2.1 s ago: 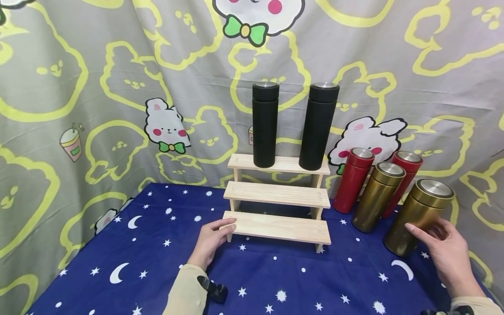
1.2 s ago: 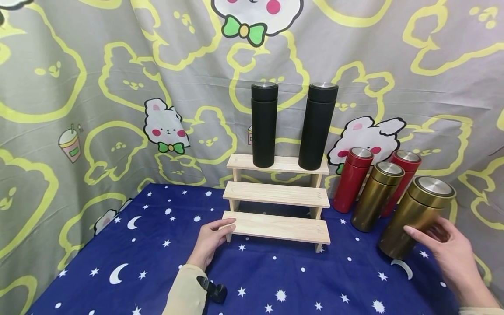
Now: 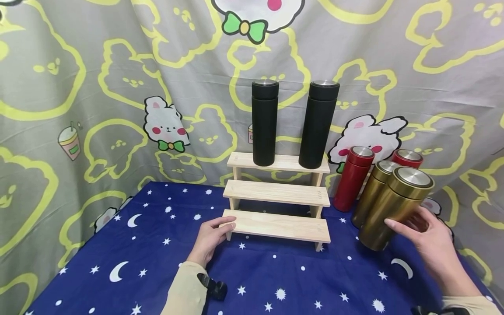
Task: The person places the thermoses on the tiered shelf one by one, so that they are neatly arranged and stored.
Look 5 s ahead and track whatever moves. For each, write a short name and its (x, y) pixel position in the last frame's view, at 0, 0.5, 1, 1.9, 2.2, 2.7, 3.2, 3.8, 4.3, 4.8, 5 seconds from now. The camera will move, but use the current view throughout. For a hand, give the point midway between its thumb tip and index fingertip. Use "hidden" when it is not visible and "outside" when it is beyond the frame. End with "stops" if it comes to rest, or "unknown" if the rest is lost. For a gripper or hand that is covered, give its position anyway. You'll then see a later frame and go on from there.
gold thermos: (395, 210) (386, 206) (379, 199) (353, 188) (347, 185) (336, 179) (322, 175) (305, 170) (291, 166) (279, 164) (273, 162)
right hand: (396, 214) (389, 208) (381, 201) (355, 190) (349, 187) (337, 181) (324, 175) (308, 169) (294, 166) (281, 164) (275, 162)

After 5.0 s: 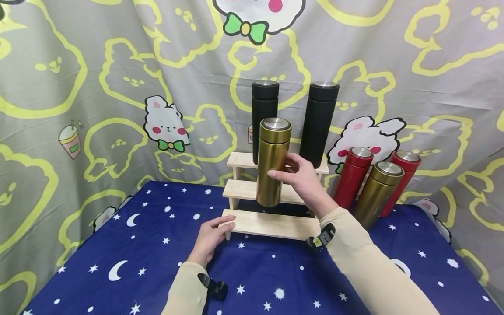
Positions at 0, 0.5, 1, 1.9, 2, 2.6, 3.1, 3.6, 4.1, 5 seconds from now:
gold thermos: (272, 162) (262, 159) stops
right hand: (274, 162) (264, 160) (265, 158) (265, 158) (266, 159) (281, 164) (293, 169) (307, 175) (322, 182) (346, 197)

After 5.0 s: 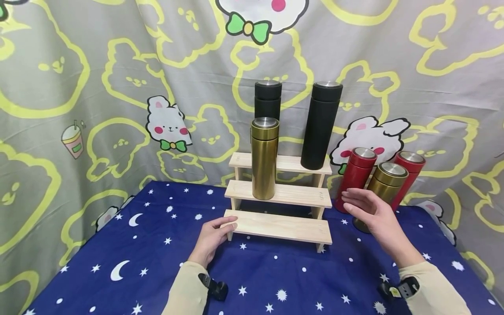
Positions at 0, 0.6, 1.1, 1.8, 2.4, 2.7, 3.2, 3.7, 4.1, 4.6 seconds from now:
right hand: (349, 198) (359, 202) (373, 208) (391, 208) (395, 206) (391, 202) (384, 198) stops

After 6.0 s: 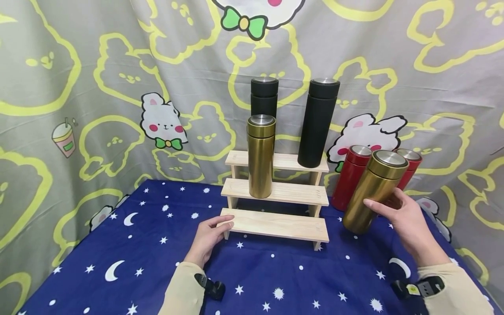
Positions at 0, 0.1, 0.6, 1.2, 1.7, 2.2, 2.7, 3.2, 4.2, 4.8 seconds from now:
gold thermos: (374, 192) (373, 193) (368, 188) (360, 182) (351, 176) (350, 175) (338, 168) (331, 167) (319, 159) (314, 160)
right hand: (377, 192) (376, 192) (369, 189) (360, 182) (352, 177) (349, 175) (339, 167) (331, 165) (319, 156) (315, 156)

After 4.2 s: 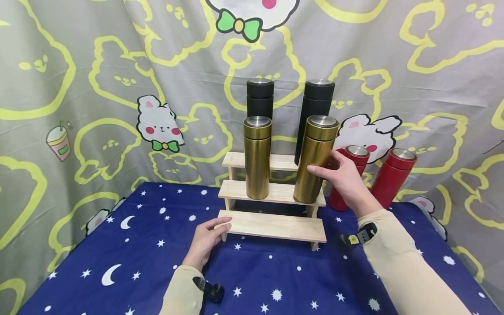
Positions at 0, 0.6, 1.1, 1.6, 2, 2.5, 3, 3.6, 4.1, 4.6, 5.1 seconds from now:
right hand: (315, 157) (311, 157) (312, 158) (314, 158) (322, 164) (336, 173) (347, 179) (363, 185) (371, 187) (366, 181) (360, 176)

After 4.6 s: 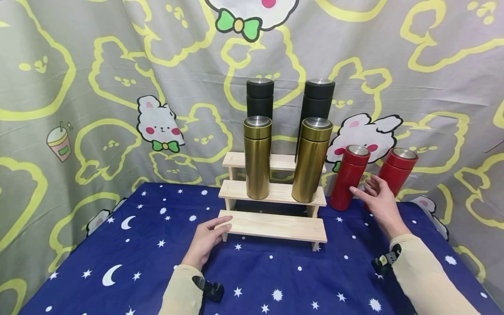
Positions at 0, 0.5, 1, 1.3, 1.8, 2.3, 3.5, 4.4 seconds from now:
red thermos: (349, 178) (349, 178) (349, 178) (349, 178) (349, 178) (351, 181) (359, 195) (361, 202)
right hand: (367, 180) (360, 176) (355, 176) (353, 176) (353, 175) (358, 177) (364, 190) (366, 197)

